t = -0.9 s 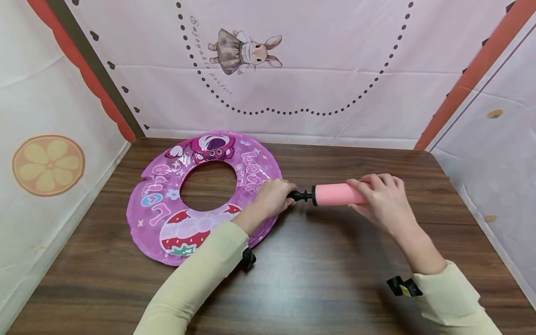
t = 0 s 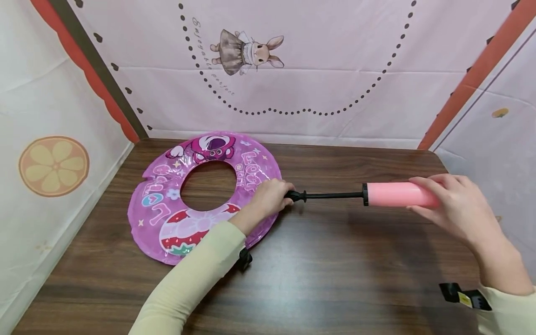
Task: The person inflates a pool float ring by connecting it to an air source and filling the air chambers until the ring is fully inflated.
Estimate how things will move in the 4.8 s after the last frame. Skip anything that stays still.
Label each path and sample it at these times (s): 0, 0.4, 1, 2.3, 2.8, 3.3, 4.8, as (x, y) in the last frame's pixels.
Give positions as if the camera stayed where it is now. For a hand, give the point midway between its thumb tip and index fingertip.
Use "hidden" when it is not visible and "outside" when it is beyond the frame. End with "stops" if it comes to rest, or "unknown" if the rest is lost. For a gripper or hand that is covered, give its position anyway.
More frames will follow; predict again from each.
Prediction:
pink hand air pump: (381, 195) (334, 194) (358, 196) (360, 196) (346, 198) (337, 194) (348, 198)
right hand: (407, 195) (348, 193) (381, 195) (385, 195) (365, 196) (350, 193) (367, 198)

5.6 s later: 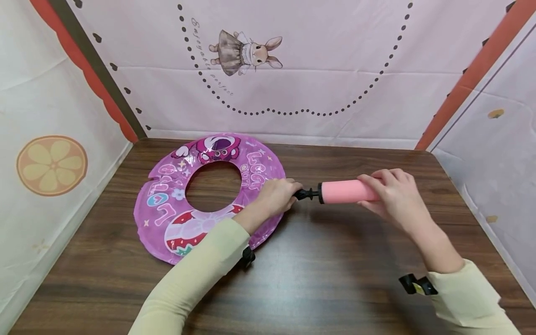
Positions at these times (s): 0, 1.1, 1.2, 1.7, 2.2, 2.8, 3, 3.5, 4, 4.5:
pink hand air pump: (342, 192) (354, 195) (346, 195) (340, 193) (377, 192) (330, 194) (337, 193) (366, 194) (330, 193) (360, 195)
right hand: (355, 192) (377, 195) (361, 194) (353, 193) (405, 194) (342, 194) (354, 193) (390, 195) (344, 193) (385, 197)

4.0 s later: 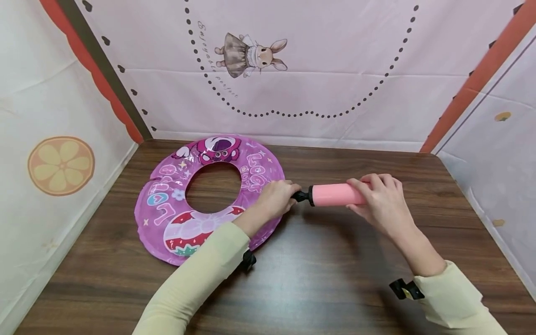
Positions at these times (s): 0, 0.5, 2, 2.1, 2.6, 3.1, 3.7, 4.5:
pink hand air pump: (334, 195) (365, 197) (383, 197) (381, 196) (333, 196) (352, 197) (346, 197) (367, 195)
right hand: (348, 195) (391, 199) (411, 199) (409, 198) (347, 196) (374, 197) (363, 197) (394, 196)

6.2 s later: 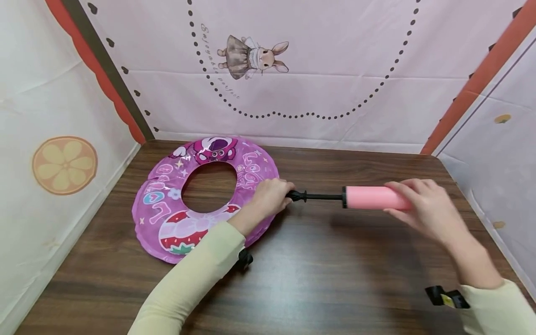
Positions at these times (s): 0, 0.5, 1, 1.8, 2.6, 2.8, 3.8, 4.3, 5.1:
pink hand air pump: (363, 197) (332, 195) (375, 195) (330, 197) (374, 198) (347, 198) (376, 197) (331, 197) (380, 196)
right hand: (386, 198) (346, 195) (403, 196) (344, 197) (400, 199) (366, 197) (401, 200) (345, 198) (409, 199)

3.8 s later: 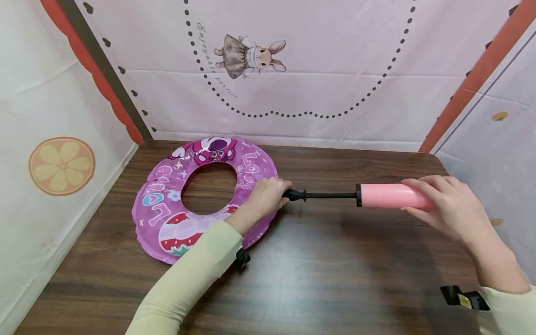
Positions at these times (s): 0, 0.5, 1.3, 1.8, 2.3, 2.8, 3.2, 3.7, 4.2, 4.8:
pink hand air pump: (375, 195) (330, 195) (378, 194) (329, 196) (362, 196) (336, 195) (333, 195) (369, 194) (330, 194) (378, 193)
right hand: (400, 198) (344, 196) (408, 196) (344, 197) (386, 197) (349, 194) (345, 195) (394, 196) (342, 194) (405, 196)

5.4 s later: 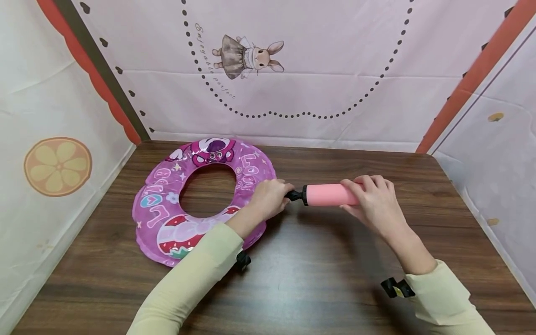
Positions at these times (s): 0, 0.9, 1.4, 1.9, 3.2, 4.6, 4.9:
pink hand air pump: (328, 195) (347, 196) (325, 195) (373, 192) (377, 195) (366, 194) (331, 192)
right hand: (341, 195) (369, 195) (339, 196) (396, 194) (398, 199) (392, 197) (342, 192)

